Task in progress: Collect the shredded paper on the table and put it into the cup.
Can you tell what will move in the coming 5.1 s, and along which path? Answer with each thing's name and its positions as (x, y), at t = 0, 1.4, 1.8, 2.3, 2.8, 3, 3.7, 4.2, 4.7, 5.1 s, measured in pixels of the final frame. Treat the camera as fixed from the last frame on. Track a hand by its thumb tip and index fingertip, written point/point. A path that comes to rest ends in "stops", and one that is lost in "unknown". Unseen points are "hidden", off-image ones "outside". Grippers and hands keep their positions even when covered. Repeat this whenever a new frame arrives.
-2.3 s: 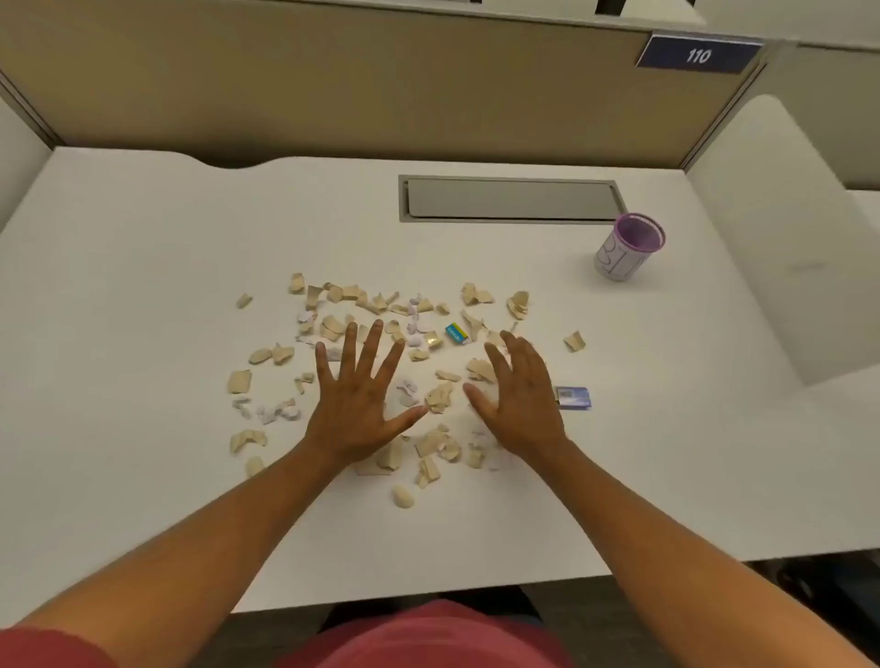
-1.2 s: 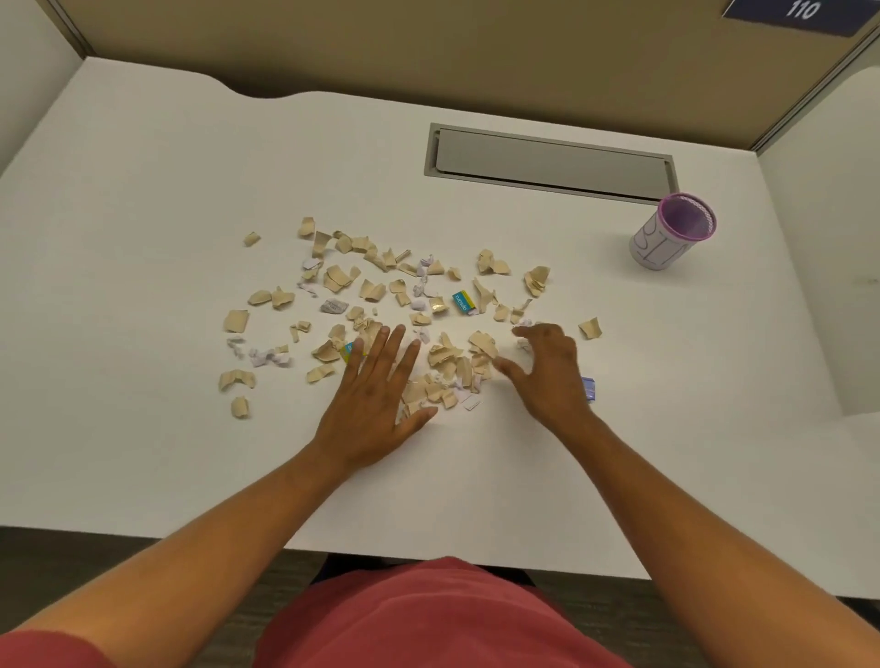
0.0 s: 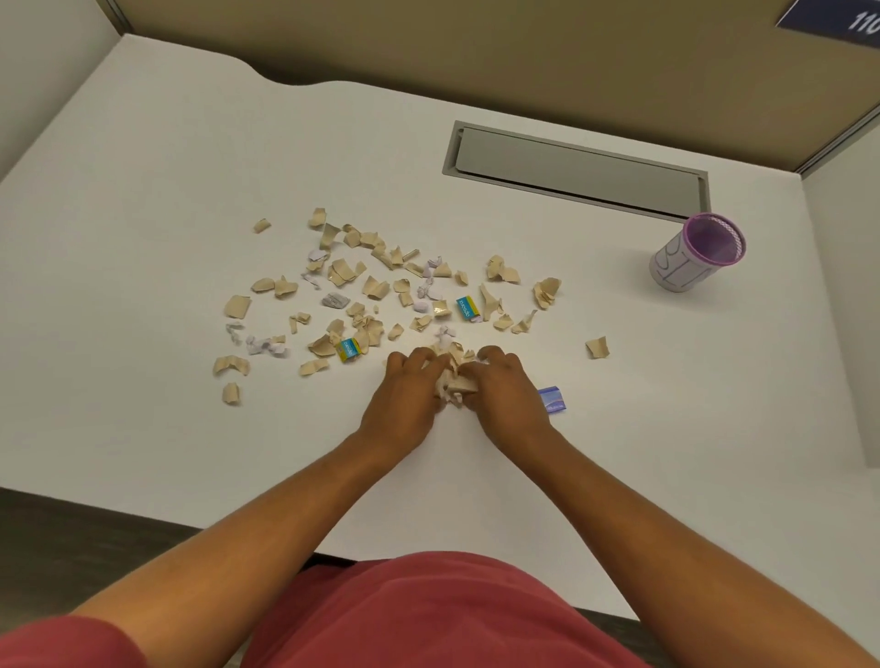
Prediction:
bunch of shredded paper: (455, 377) (733, 226) (705, 251) stops
bunch of shredded paper: hidden hidden hidden hidden (490, 342) (503, 329) (495, 351) (489, 364) (483, 370) (486, 373)
left hand: (441, 394)/(446, 350) (738, 218)/(719, 217) (718, 190)/(710, 202) (579, 247)/(584, 253) (480, 362)/(482, 313) (495, 348)/(500, 301) (458, 365)/(458, 318) (475, 389)/(493, 325) (473, 372)/(481, 339) (481, 355)/(484, 350)
right hand: (464, 395)/(460, 377) (731, 238)/(743, 231) (717, 235)/(736, 225) (740, 230)/(737, 227) (553, 360)/(561, 336) (541, 326)/(543, 312) (516, 354)/(527, 316) (490, 400)/(506, 331) (497, 386)/(491, 357) (516, 390)/(502, 383)

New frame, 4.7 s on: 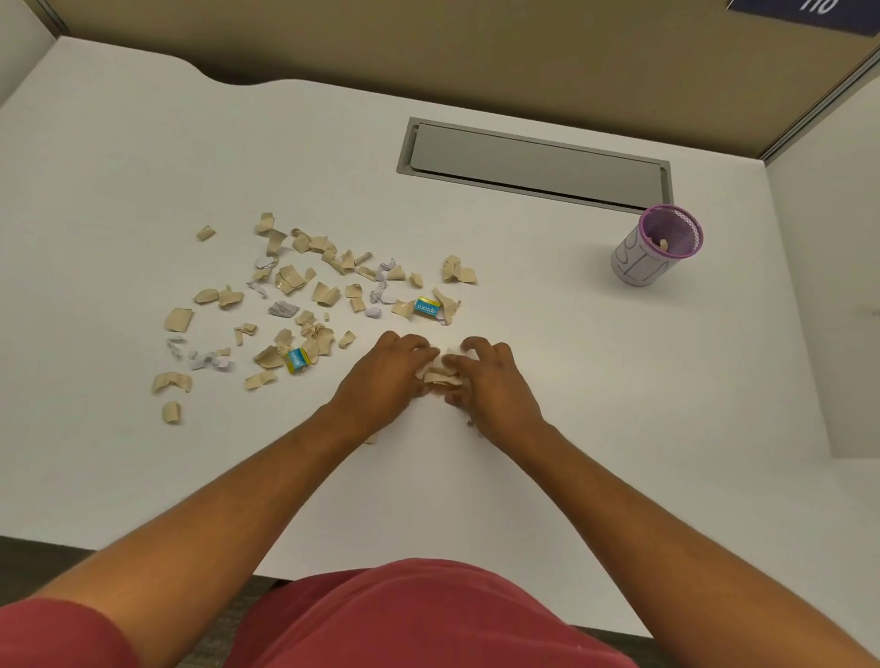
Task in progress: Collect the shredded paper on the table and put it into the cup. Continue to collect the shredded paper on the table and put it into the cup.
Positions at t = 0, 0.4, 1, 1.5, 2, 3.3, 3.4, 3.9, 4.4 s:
bunch of shredded paper: (441, 375) (445, 378) (565, 296) (670, 230) (662, 242) stops
left hand: (427, 379)/(436, 344) (434, 361)/(438, 355) (546, 297)/(544, 288) (680, 217)/(658, 209) (667, 186)/(665, 195) (579, 353)/(573, 285) (578, 354)/(574, 286) (461, 320)/(464, 292) (377, 330)/(367, 287)
right hand: (453, 392)/(446, 361) (473, 395)/(460, 388) (595, 300)/(594, 292) (685, 219)/(688, 212) (703, 220)/(702, 214) (688, 223)/(684, 208) (688, 229)/(686, 210) (529, 285)/(519, 276) (435, 318)/(446, 286)

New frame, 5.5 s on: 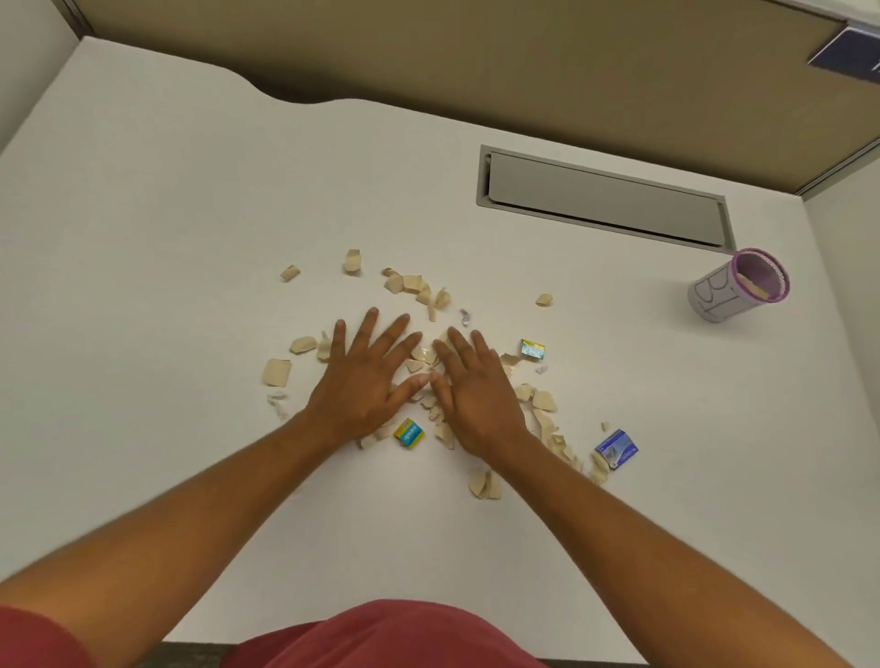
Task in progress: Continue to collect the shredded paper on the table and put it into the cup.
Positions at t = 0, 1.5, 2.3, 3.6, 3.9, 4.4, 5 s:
bunch of shredded paper: (422, 361) (411, 361) (428, 373) (774, 273) (770, 272) (776, 277) (746, 271)
left hand: (423, 377)/(415, 337) (381, 380)/(388, 344) (420, 372)/(416, 374) (787, 294)/(765, 276) (786, 277)/(758, 256) (791, 243)/(771, 247) (649, 322)/(621, 285)
right hand: (437, 372)/(441, 343) (452, 367)/(440, 347) (439, 383)/(427, 376) (798, 295)/(800, 287) (779, 278)/(789, 274) (795, 260)/(793, 258) (750, 289)/(747, 277)

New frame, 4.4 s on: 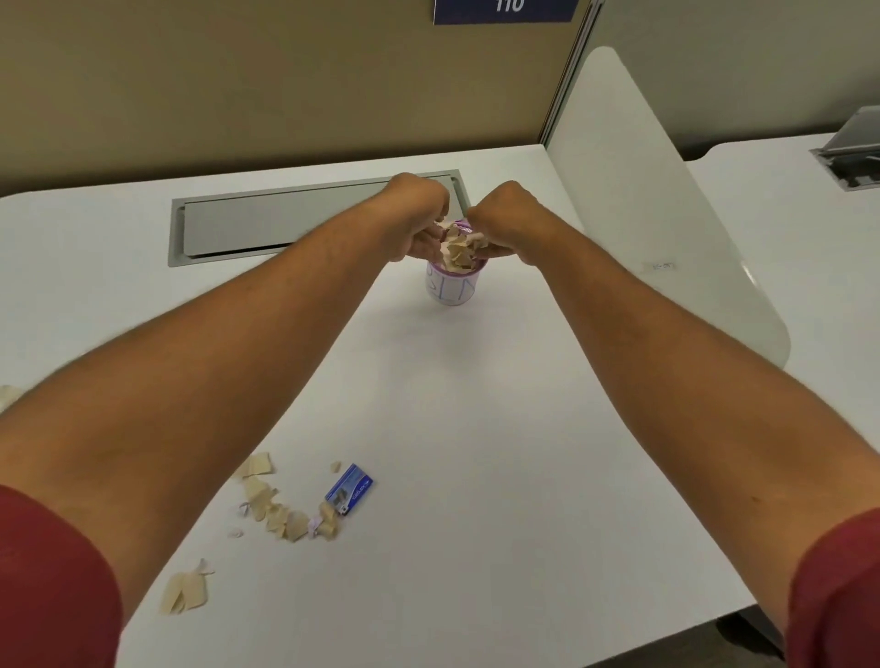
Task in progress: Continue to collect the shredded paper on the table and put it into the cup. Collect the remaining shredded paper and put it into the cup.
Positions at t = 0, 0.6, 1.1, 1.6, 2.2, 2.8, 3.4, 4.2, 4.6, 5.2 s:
bunch of shredded paper: (459, 248) (441, 249) (441, 252) (451, 257) stops
beige paper scrap: hidden hidden (424, 242) (424, 242) (424, 242) (434, 209) (447, 243) hidden hidden hidden
left hand: (435, 214)/(437, 220) (384, 328)/(359, 297) (405, 324)/(397, 282) (402, 322)/(395, 280) (402, 323)/(395, 281) (400, 322)/(394, 280) (400, 322)/(396, 279) (344, 337)/(346, 307) (198, 528)/(196, 506) (192, 604)/(181, 529)
right hand: (469, 225)/(477, 221) (450, 266)/(450, 253) (453, 261)/(445, 265) (471, 245)/(456, 247) (450, 207)/(443, 203) (437, 205)/(434, 203) (468, 241)/(458, 235) (401, 353)/(397, 340) (344, 457)/(341, 453) (331, 516)/(319, 504)

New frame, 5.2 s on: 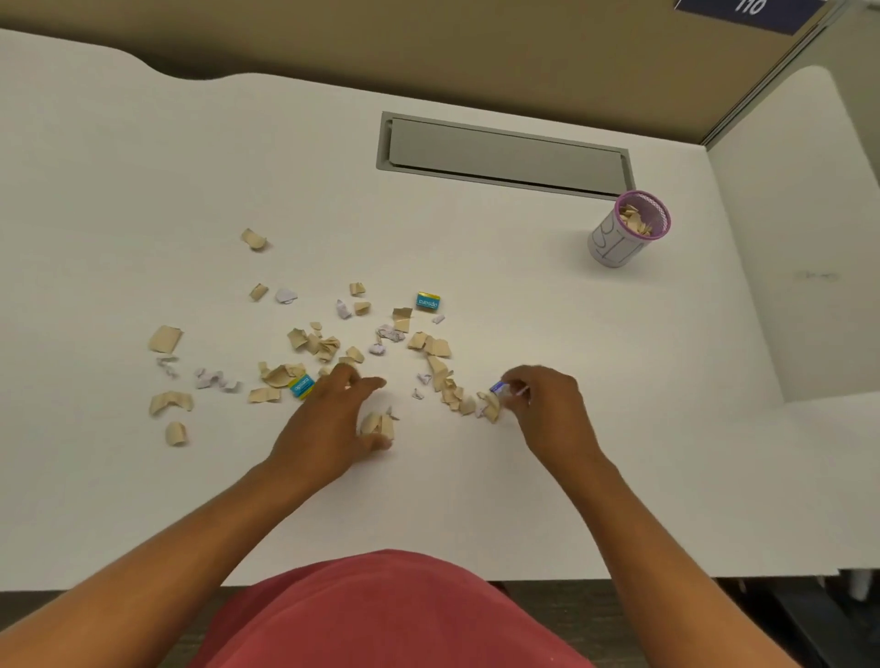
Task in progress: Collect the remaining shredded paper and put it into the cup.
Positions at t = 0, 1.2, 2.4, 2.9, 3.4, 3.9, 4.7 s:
bunch of shredded paper: (452, 391) (434, 400) (416, 373) (527, 310) (659, 255) (633, 216) hidden
left hand: (389, 435)/(381, 379) (405, 418)/(416, 356) (405, 442)/(383, 374) (475, 420)/(465, 358) (597, 364)/(555, 285) (608, 363)/(575, 283) (605, 364)/(576, 281)
right hand: (510, 399)/(502, 388) (452, 426)/(475, 382) (432, 394)/(421, 390) (520, 331)/(522, 319) (655, 273)/(654, 266) (646, 220)/(641, 214) (634, 228)/(620, 224)

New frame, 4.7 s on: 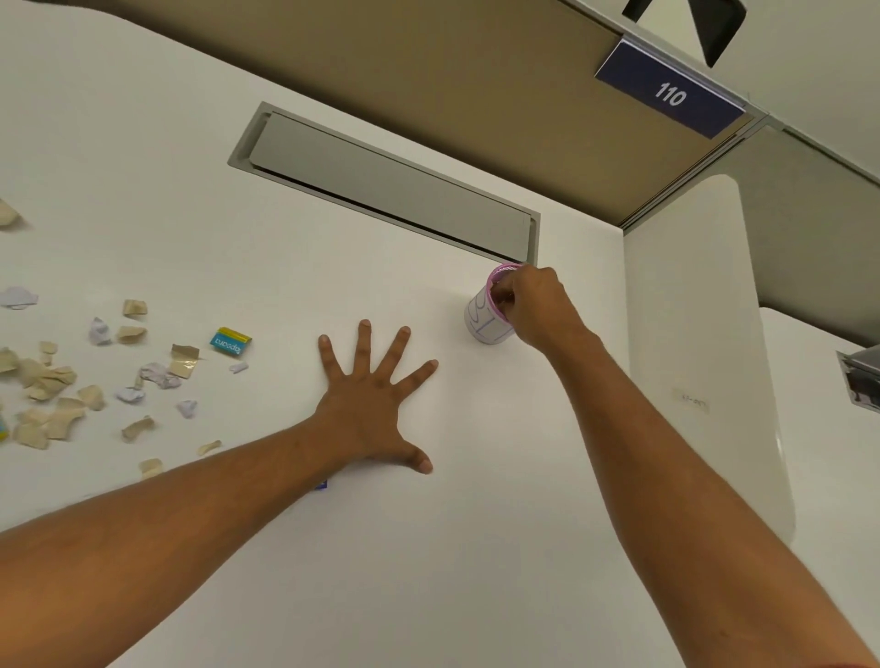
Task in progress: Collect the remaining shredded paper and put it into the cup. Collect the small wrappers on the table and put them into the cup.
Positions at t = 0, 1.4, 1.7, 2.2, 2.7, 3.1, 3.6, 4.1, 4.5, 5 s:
bunch of shredded paper: (48, 395) (108, 397) (113, 400) (125, 396) (133, 395) (147, 398) (269, 368) (502, 298) (519, 295) (511, 294)
left hand: (436, 461)/(431, 351) (47, 403)/(87, 389) (23, 451)/(69, 339) (53, 414)/(105, 326) (71, 390)/(71, 396) (89, 378)/(113, 375) (219, 373)/(223, 362) (484, 308)/(482, 291) (539, 278)/(517, 269) (502, 254)/(499, 265)
right hand: (506, 305)/(496, 295) (134, 430)/(129, 412) (142, 511)/(228, 413) (122, 438)/(178, 369) (135, 425)/(126, 390) (154, 421)/(153, 416) (281, 394)/(287, 386) (515, 317)/(516, 306) (534, 282)/(539, 284) (531, 301)/(533, 288)

